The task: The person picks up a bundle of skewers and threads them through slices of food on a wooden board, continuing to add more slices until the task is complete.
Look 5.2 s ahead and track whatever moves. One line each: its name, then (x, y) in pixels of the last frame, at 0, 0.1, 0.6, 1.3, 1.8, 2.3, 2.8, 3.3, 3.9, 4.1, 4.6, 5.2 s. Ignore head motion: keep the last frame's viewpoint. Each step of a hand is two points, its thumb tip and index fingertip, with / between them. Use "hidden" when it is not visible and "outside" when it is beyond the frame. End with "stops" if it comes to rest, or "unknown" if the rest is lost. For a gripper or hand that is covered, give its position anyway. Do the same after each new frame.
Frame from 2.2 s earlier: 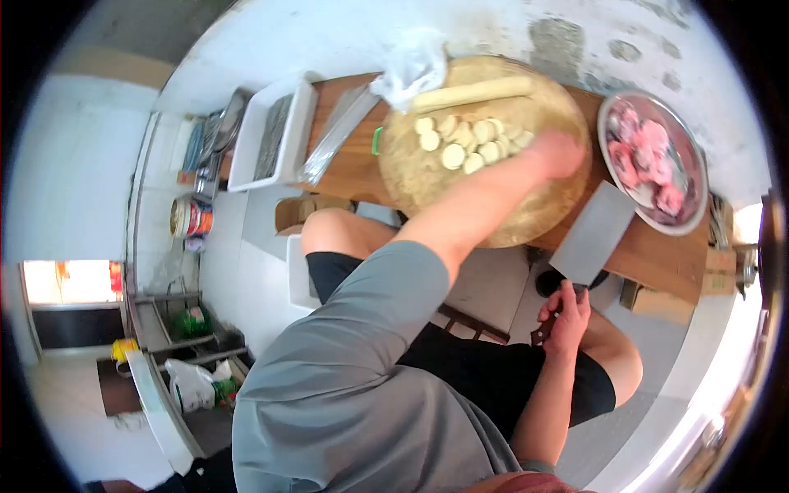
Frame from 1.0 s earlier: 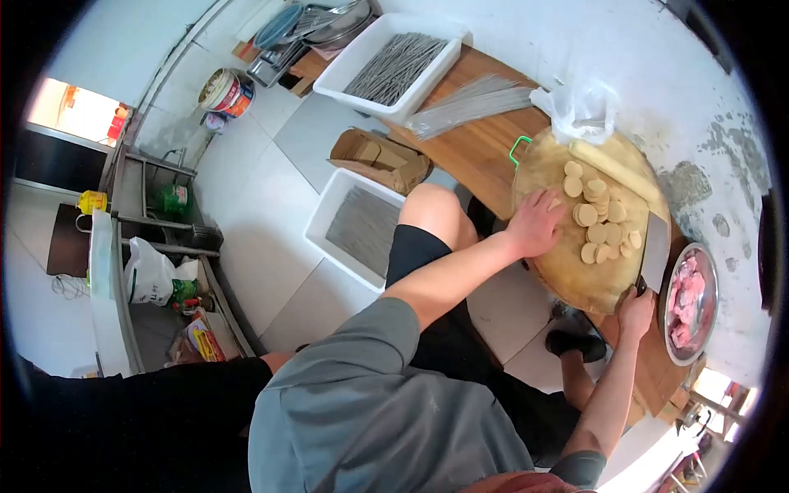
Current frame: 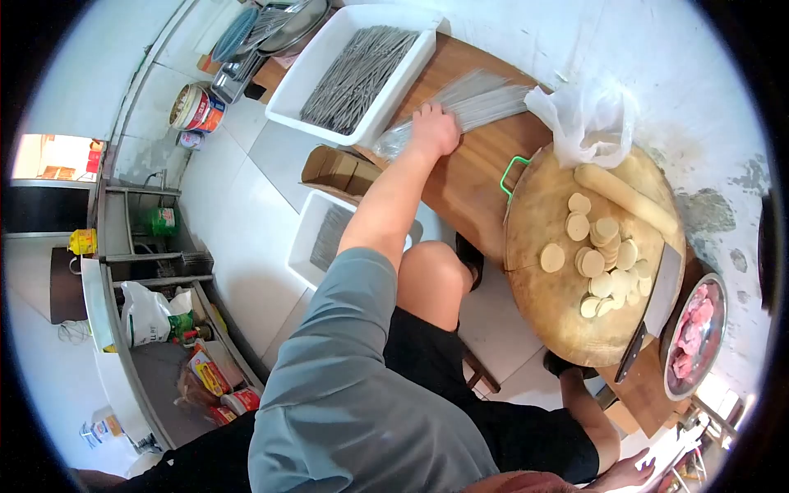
large bundle of metal skewers: (454, 94) (454, 94) (449, 98) (454, 97) (455, 77) (476, 70) (595, 201) (670, 348) (667, 354) (641, 349) (616, 364) (625, 367)
left hand: (455, 125)/(447, 118) (460, 133)/(453, 126) (447, 105)/(432, 95) (450, 103)/(446, 101) (460, 88)/(448, 88) (516, 95)/(504, 110) (636, 249)/(623, 274) (658, 405)/(656, 394) (640, 405)/(644, 389) (607, 387)/(617, 366) (623, 330)/(642, 317) (632, 308)/(637, 299)
right hand: (651, 448)/(650, 461) (651, 445)/(652, 461) (648, 444)/(652, 458) (650, 440)/(643, 452) (650, 443)/(648, 449) (638, 384)/(648, 382) (642, 351)/(655, 351) (591, 388)/(616, 360) (602, 361)/(614, 351) (594, 386)/(592, 380) (578, 405)/(574, 404) (587, 412)/(583, 410)

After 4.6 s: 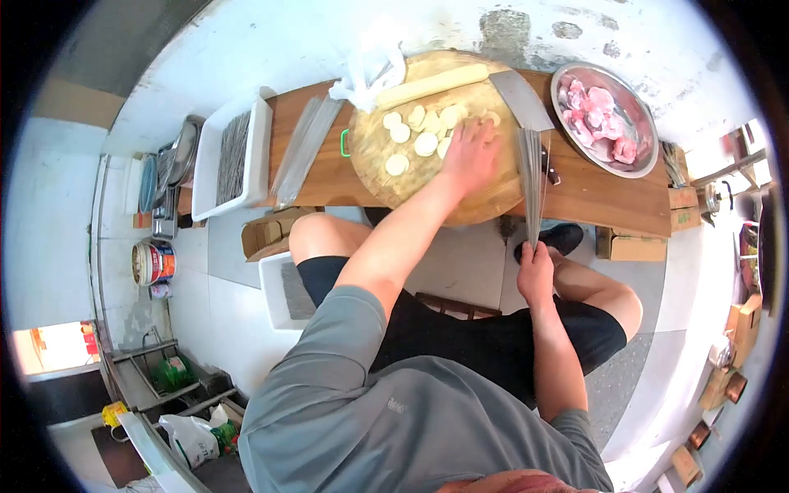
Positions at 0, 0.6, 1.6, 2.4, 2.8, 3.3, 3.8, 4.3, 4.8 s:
large bundle of metal skewers: (533, 191) (542, 186) (510, 156) (514, 160) (514, 168) stops
small bunch of metal skewers: hidden hidden hidden hidden (534, 183) (511, 228) (507, 227) (506, 223) (494, 222)
left hand: (492, 157)/(495, 134) (490, 140)/(494, 133) (439, 203)/(431, 191) (427, 193)/(423, 191) (426, 185)/(409, 174) (407, 170)/(388, 156) (394, 164)/(379, 150) (394, 122)/(378, 116) (397, 168)/(391, 160)
right hand: (527, 245)/(529, 250) (542, 244)/(542, 248) (526, 201)/(528, 204) (535, 195)/(538, 196) (535, 220)/(535, 222) (511, 261)/(508, 265) (508, 263)/(506, 265) (508, 262)/(505, 263) (498, 263)/(495, 267)

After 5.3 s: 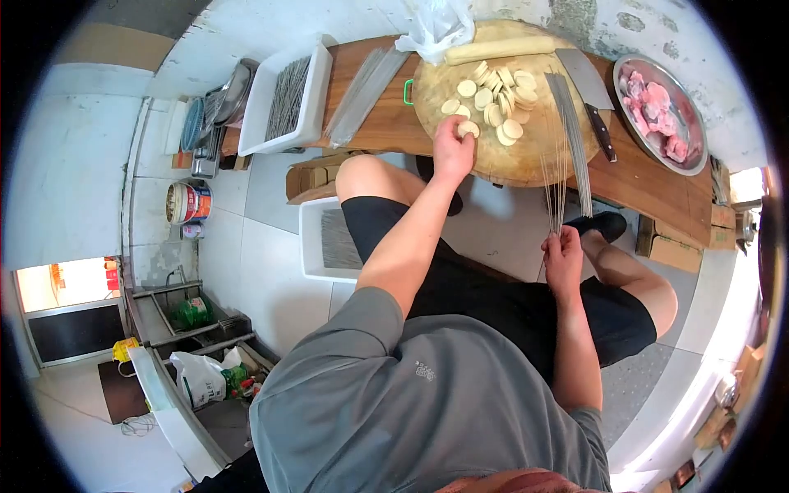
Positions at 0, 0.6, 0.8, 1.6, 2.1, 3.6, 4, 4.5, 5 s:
small bunch of metal skewers: (555, 191) (535, 194) (533, 195) (545, 216) (536, 192) stops
round pale food slice: (467, 129) (485, 122) (490, 121) (499, 132) (487, 130) (482, 118) (484, 120) (494, 125) (502, 128)
left hand: (469, 135)/(463, 124) (489, 127)/(481, 117) (494, 125)/(486, 117) (507, 140)/(494, 127) (494, 137)/(484, 123) (469, 118)/(478, 114) (471, 119)/(482, 117) (480, 124)/(490, 122) (487, 128)/(496, 126)
right hand: (552, 235)/(552, 233) (539, 240)/(536, 239) (537, 240)/(534, 241) (543, 238)/(546, 246) (540, 238)/(540, 245) stops

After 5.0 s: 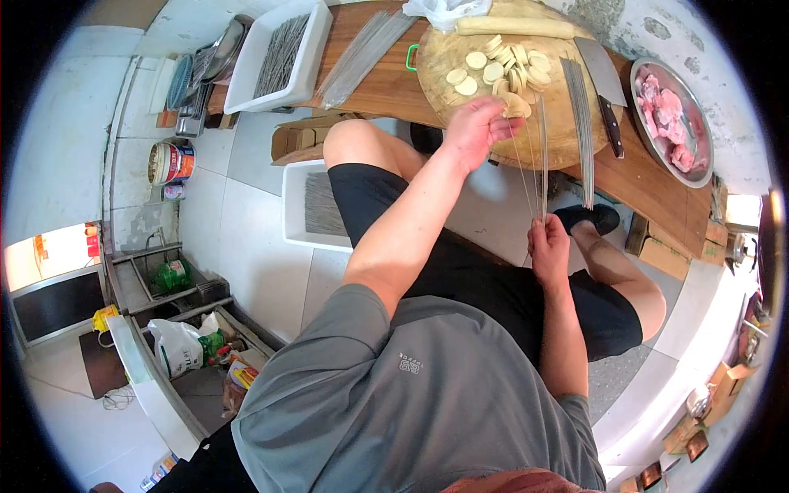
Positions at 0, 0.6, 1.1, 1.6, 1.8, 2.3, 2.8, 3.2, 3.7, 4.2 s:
round pale food slice: (514, 106) (522, 124) (537, 120) (530, 120) (522, 119) (510, 126) (513, 127) stops
round pale food slice: (466, 86) (466, 86) (471, 85) (472, 84) (484, 76) (492, 84) (494, 82) (499, 82) (497, 82) (503, 86)
left hand: (499, 103)/(508, 103) (510, 121)/(517, 125) (468, 85)/(461, 92) (466, 72)/(452, 75) (476, 73)/(477, 77) (480, 86)/(485, 83) (485, 85)/(488, 80) (491, 84)/(495, 79) (489, 83)/(494, 80) (495, 86)/(500, 82)

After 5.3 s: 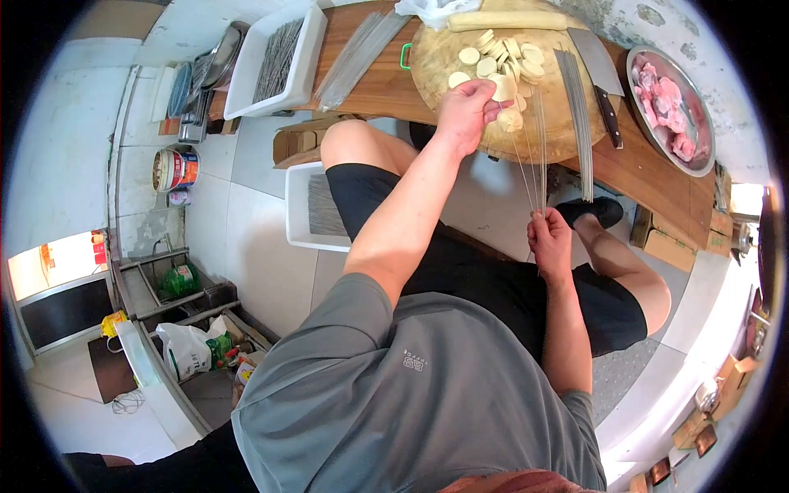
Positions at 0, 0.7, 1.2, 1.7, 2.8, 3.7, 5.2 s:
round pale food slice: (509, 120) (509, 119) (517, 120) (520, 125) (523, 125) (525, 134) (490, 91)
round pale food slice: (502, 88) (503, 93) (508, 92) (507, 91) (515, 99) (513, 101) (476, 68)
left hand: (490, 84)/(498, 87) (493, 89)/(502, 92) (515, 112)/(512, 100) (509, 104)/(511, 99) (516, 105)/(519, 102) (507, 97)/(517, 100) (482, 80)/(489, 81)
right hand: (536, 213)/(533, 222) (534, 211)/(531, 219) (537, 210)/(534, 220) (538, 210)/(534, 217) (540, 208)/(537, 216) (541, 207)/(536, 212) (535, 212)/(538, 206)

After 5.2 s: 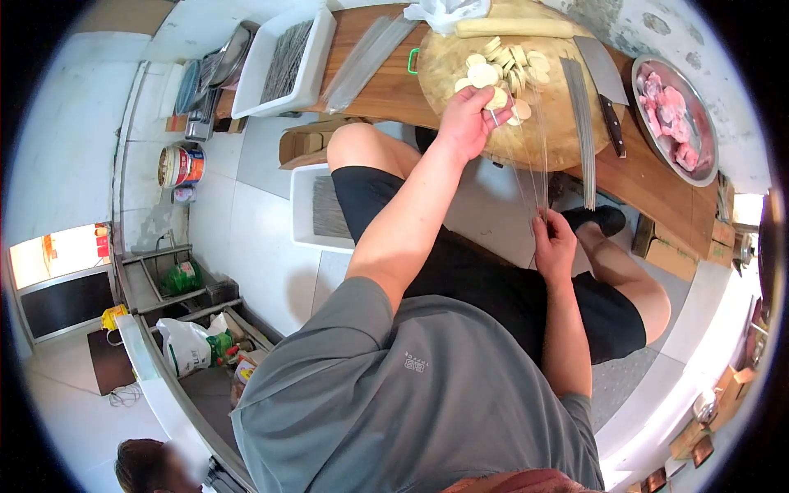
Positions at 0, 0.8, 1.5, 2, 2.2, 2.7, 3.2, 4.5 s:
round pale food slice: (496, 99) (484, 89) stops
round pale food slice: (482, 75) (470, 65) stops
left hand: (487, 87)/(495, 88) (472, 75)/(482, 73) (472, 70)/(481, 74) (475, 70)/(483, 73) stops

